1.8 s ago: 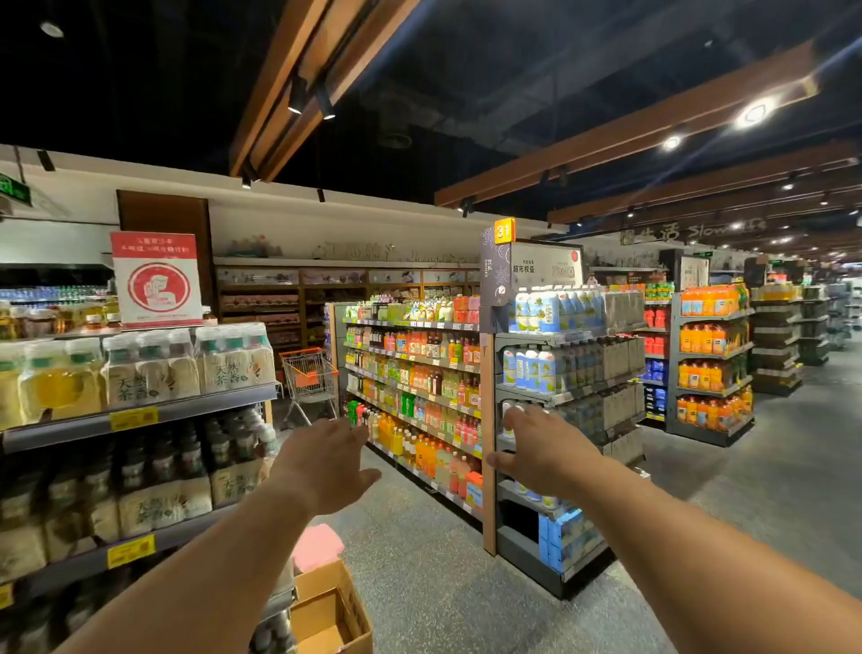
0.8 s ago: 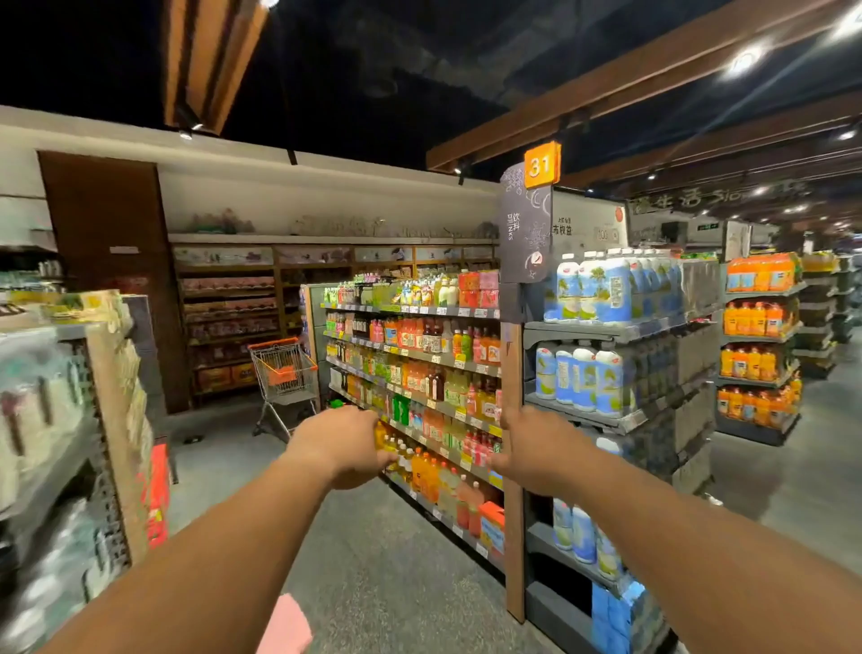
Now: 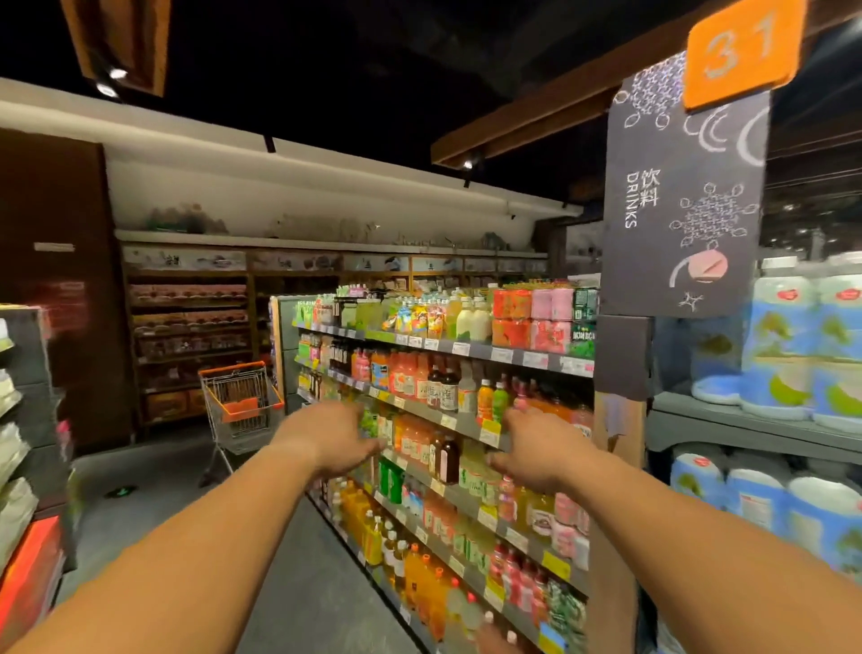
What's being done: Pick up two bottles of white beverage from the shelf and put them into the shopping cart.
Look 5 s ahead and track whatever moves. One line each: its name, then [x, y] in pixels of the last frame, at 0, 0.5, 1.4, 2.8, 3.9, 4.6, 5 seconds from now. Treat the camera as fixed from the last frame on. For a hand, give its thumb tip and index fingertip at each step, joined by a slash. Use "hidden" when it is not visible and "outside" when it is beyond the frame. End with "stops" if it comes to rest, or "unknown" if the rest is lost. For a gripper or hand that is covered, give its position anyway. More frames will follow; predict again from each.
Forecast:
cream-white drink bottle: [465, 322] [465, 322] [469, 323] [277, 318] [241, 341] [244, 367] [247, 397]
cream-white drink bottle: [481, 324] [481, 324] [481, 322] [297, 318] [257, 345] [255, 367] [259, 396]
left hand: [389, 439]/[364, 415] [422, 360]/[411, 349] [464, 322]/[464, 318] [286, 320]/[280, 314] [247, 344]/[240, 340] [248, 367]/[243, 363] [251, 395]/[246, 393]
right hand: [481, 457]/[502, 420] [459, 369]/[474, 361] [469, 324]/[493, 317] [289, 321]/[304, 316] [251, 347]/[260, 342] [250, 368]/[258, 364] [255, 395]/[260, 393]

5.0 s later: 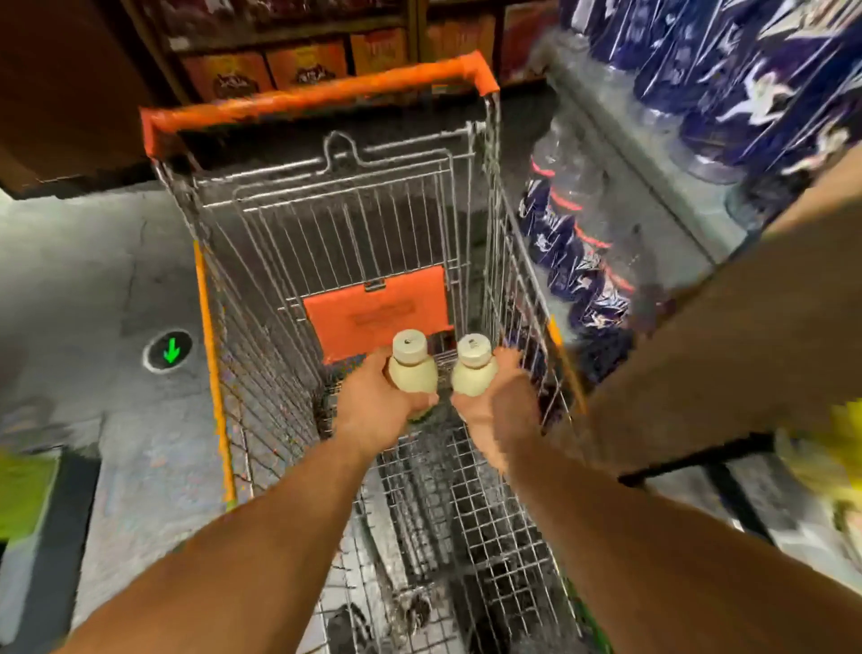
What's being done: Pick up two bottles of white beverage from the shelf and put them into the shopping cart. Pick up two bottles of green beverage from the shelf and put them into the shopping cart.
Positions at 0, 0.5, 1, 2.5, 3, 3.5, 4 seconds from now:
cream-white drink bottle: [412, 372] [425, 367] [441, 365] outside hidden hidden hidden
cream-white drink bottle: [473, 373] [463, 358] [471, 357] outside hidden hidden hidden
left hand: [439, 399]/[406, 357] [437, 382]/[420, 353] [446, 380]/[433, 352] [138, 581]/[139, 88] unknown
right hand: [456, 392]/[481, 364] [448, 367]/[479, 345] [463, 364]/[478, 355] unknown

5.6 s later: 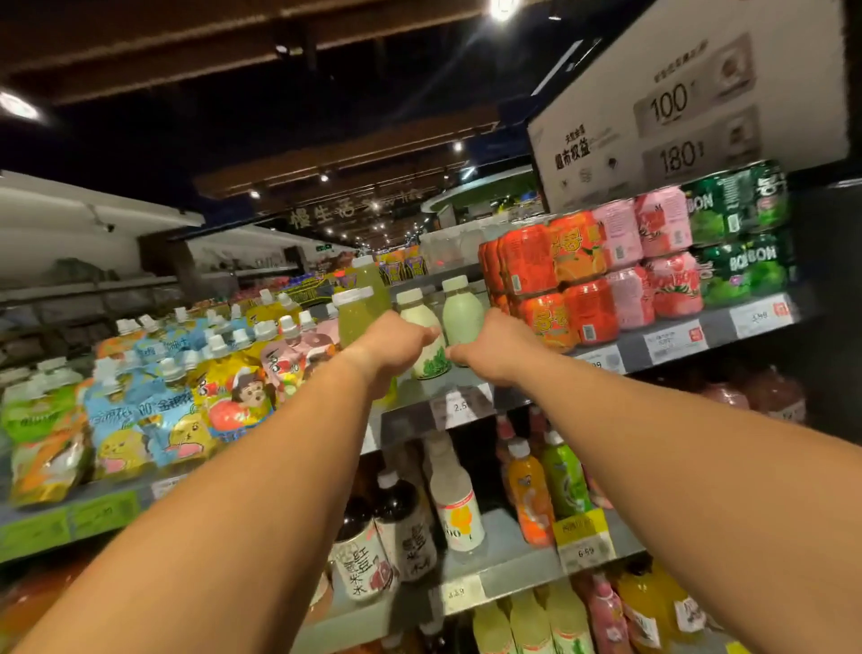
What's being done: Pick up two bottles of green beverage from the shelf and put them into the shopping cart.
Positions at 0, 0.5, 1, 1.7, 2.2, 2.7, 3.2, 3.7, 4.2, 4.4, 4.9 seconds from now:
pale drink bottle with leaf print: [423, 336] [424, 336] [417, 296] outside hidden hidden hidden outside outside outside outside
pale green drink bottle: [463, 320] [462, 320] [457, 289] outside hidden hidden outside outside outside outside outside
left hand: [434, 329]/[411, 337] [434, 332]/[414, 330] [437, 287]/[407, 280] outside unknown
right hand: [444, 348]/[485, 323] [440, 325]/[479, 296] [442, 294]/[467, 267] outside/[11, 533] unknown

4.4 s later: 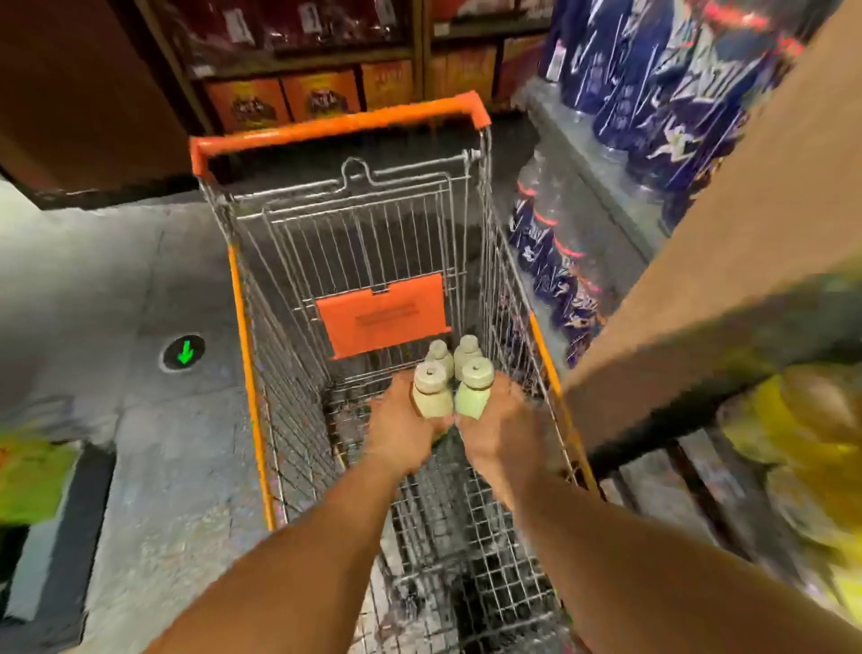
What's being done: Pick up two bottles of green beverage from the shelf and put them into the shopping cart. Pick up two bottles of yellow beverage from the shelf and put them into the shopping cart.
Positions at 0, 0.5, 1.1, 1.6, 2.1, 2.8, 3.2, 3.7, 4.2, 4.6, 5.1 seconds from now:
pale green drink bottle: [474, 394] [464, 381] [470, 374] stops
left hand: [458, 420]/[428, 379] [447, 407]/[431, 379] [455, 399]/[443, 377] [433, 383]/[412, 351] [352, 368]/[326, 285] unknown
right hand: [454, 415]/[487, 384] [459, 392]/[474, 373] [464, 393]/[480, 373] [451, 379]/[464, 370] [351, 363]/[439, 328] unknown

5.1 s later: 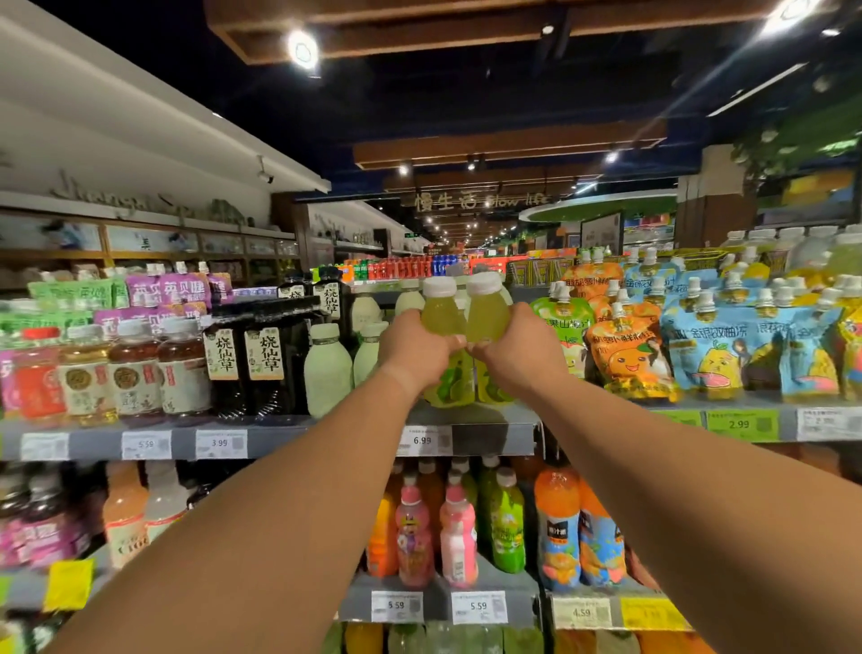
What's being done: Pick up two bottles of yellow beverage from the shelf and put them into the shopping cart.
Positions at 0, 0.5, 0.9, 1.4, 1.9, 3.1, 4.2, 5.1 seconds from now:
yellow-green juice bottle: [444, 342] [207, 460] outside outside outside outside outside hidden
yellow-green juice bottle: [489, 338] [269, 449] outside outside outside outside outside hidden
left hand: [464, 334]/[444, 325] [231, 458]/[219, 438] outside outside outside outside outside outside
right hand: [467, 343]/[502, 325] [224, 455]/[277, 429] outside outside outside outside outside outside

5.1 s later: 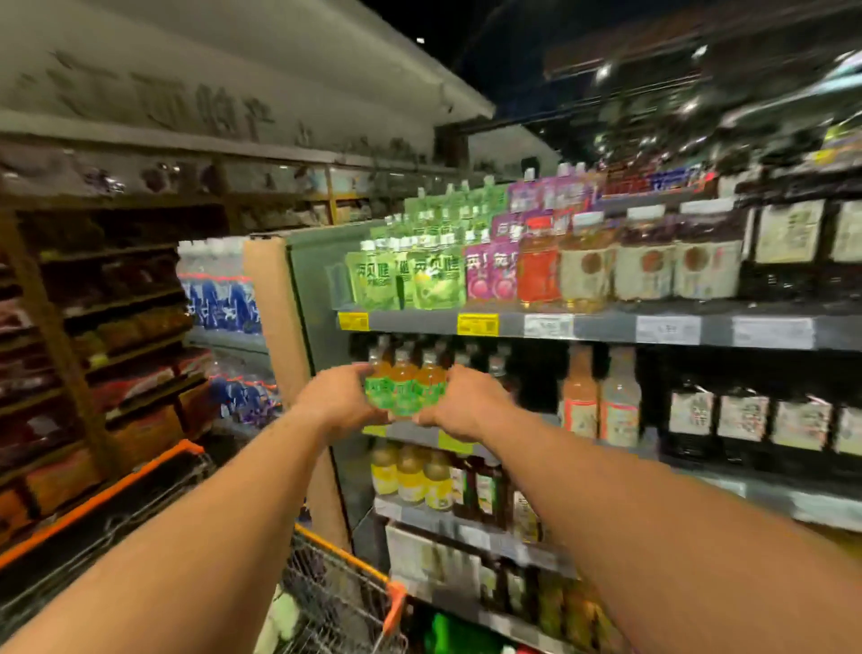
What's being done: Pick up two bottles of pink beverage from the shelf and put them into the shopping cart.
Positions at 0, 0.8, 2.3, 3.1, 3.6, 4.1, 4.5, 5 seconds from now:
yellow-green juice bottle: hidden outside outside outside [553, 415] [317, 499] [211, 568] [172, 601]
yellow-green juice bottle: hidden outside outside outside [643, 387] [368, 465] [260, 521] [215, 562]
left hand: [395, 416]/[373, 366] outside outside outside [575, 396]/[534, 386] [347, 482]/[302, 479] [239, 555]/[195, 555] [195, 599]/[162, 599]
right hand: [407, 416]/[443, 389] outside outside outside [596, 388]/[602, 367] [341, 484]/[349, 436] [235, 547]/[254, 506] [209, 591]/[212, 563]

